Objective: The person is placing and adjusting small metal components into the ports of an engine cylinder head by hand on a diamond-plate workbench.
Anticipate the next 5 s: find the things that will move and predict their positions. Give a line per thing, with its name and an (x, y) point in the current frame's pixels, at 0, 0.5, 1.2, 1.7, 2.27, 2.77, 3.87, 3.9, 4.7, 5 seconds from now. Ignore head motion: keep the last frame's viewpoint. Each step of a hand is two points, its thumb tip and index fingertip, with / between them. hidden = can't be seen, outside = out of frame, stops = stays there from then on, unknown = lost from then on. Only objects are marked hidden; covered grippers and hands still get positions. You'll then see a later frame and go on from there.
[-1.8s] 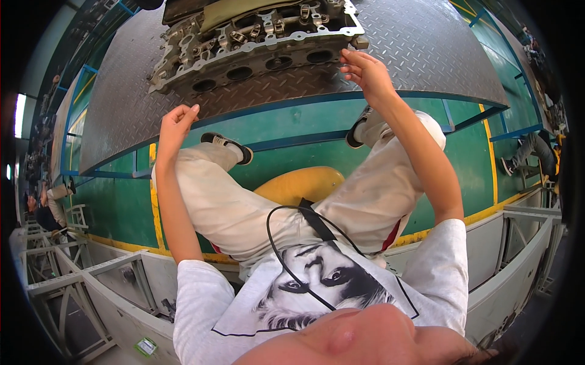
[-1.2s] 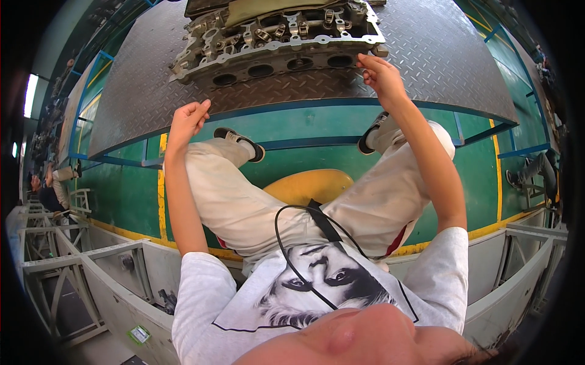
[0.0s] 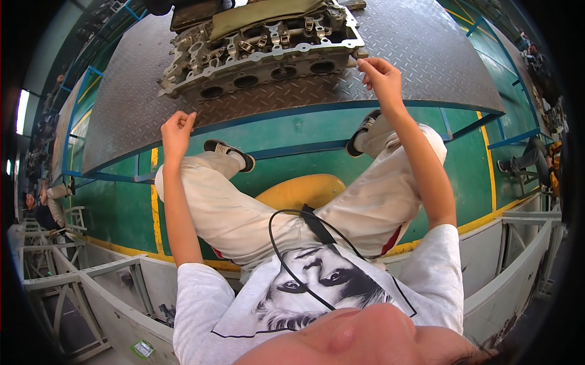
left hand: (194, 114)/(190, 124) (194, 117)/(188, 125) (194, 116)/(188, 125) (191, 113)/(186, 122) (184, 106)/(178, 114) (188, 104)/(180, 111) (150, 105)/(152, 113) (151, 103)/(153, 112) (181, 105)/(186, 111) (188, 103)/(186, 114)
right hand: (361, 62)/(359, 64) (382, 54)/(380, 56) (388, 62)/(389, 65) (384, 61)/(383, 63) (381, 64)/(379, 67) (379, 61)/(377, 65) (384, 56)/(378, 59) (384, 56)/(380, 60) (385, 68)/(386, 67) (386, 65)/(389, 65)

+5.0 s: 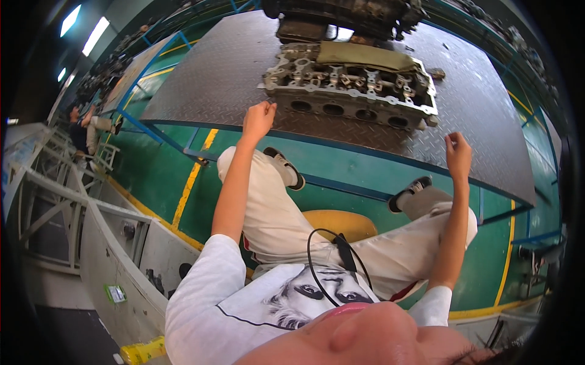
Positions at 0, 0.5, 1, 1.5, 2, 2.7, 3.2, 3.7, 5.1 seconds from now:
left hand: (277, 105)/(271, 114) (290, 121)/(286, 126) (286, 117)/(285, 119) (276, 105)/(273, 107) (265, 98)/(260, 101) (258, 97)/(256, 102) (257, 95)/(254, 98) (255, 97)/(252, 99) (215, 106)/(214, 110)
right hand: (448, 136)/(451, 137) (458, 134)/(460, 136) (456, 129)/(458, 128) (449, 131)/(451, 131) (446, 127)/(448, 128) (447, 132)/(449, 134) (447, 132)/(449, 134) (444, 136)/(446, 138) (397, 132)/(400, 131)

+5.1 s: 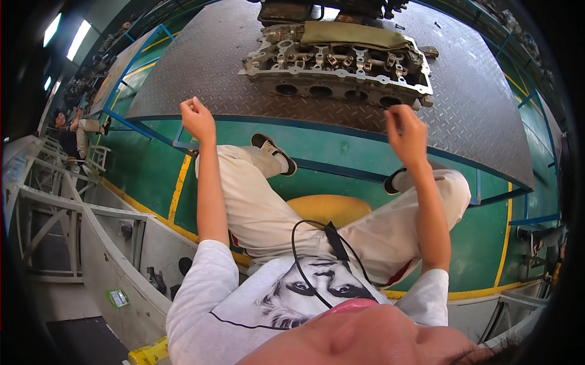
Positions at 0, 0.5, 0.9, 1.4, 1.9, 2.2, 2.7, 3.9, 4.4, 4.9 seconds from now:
left hand: (196, 97)/(196, 102) (224, 86)/(221, 91) (244, 85)/(240, 89) (240, 84)/(236, 87) (250, 87)/(246, 87) (252, 88)/(248, 88) (252, 91)/(250, 90) (248, 86)/(246, 85) (244, 84)/(240, 84) (248, 88)/(244, 88)
right hand: (390, 115)/(394, 114) (433, 121)/(435, 123) (441, 132)/(443, 129) (445, 131)/(446, 126) (442, 135)/(443, 133) (445, 137)/(445, 135) (444, 139)/(444, 136) (439, 115)/(438, 116) (435, 117)/(435, 118) (432, 118)/(433, 117)

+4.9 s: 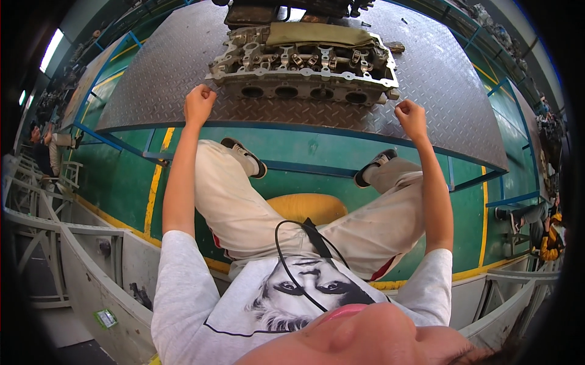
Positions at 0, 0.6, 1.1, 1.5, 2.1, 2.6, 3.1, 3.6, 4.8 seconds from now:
left hand: (212, 93)/(209, 93) (204, 95)/(202, 96) (201, 94)/(200, 95) (204, 89)/(202, 89) (211, 87)/(208, 87) (213, 85)/(209, 84) (206, 94)/(205, 96) (200, 92)/(199, 94) (209, 89)/(205, 90)
right hand: (397, 109)/(398, 108) (400, 118)/(402, 118) (403, 116)/(403, 116) (396, 108)/(398, 108) (391, 105)/(395, 106) (394, 97)/(399, 98) (395, 109)/(399, 111) stops

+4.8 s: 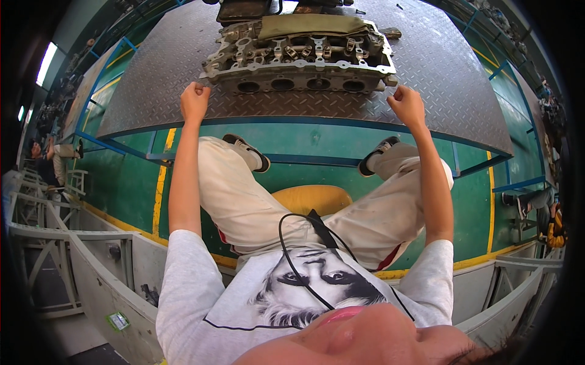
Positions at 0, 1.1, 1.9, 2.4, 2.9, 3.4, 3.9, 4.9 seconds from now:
left hand: (206, 88)/(201, 89) (208, 81)/(202, 84) (204, 89)/(201, 91) (203, 93)/(198, 96) (270, 162)/(269, 163) (289, 185)/(288, 185) (277, 140)/(277, 142) (281, 163)/(270, 172)
right hand: (391, 97)/(398, 99) (398, 88)/(405, 89) (397, 96)/(401, 97) (384, 105)/(389, 105) (342, 164)/(346, 160) (340, 202)/(342, 199) (371, 185)/(371, 184) (463, 122)/(461, 122)

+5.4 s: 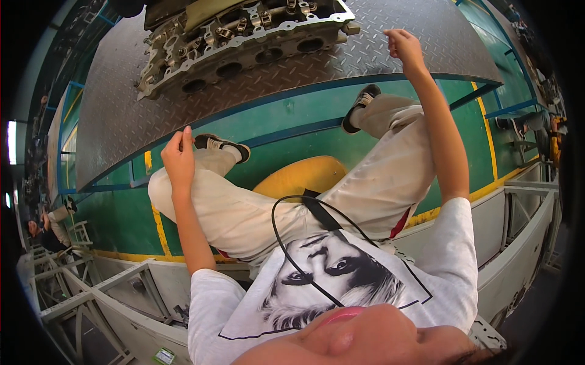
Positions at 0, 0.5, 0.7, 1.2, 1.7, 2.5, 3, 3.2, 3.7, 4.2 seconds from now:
left hand: (189, 127)/(190, 141) (166, 139)/(174, 153) (158, 141)/(168, 154) (164, 144)/(172, 158) (151, 147)/(152, 144) (152, 140)/(159, 154) (157, 139)/(165, 149) (161, 134)/(169, 146) (154, 98)/(158, 103) (148, 90)/(153, 97)
right hand: (386, 32)/(387, 37) (360, 39)/(361, 43) (348, 34)/(349, 40) (345, 29)/(348, 35) (334, 29)/(335, 33) (337, 32)/(336, 30) (339, 32)/(342, 30) (346, 37)/(347, 33) (333, 34)/(335, 41) (334, 41)/(331, 44)

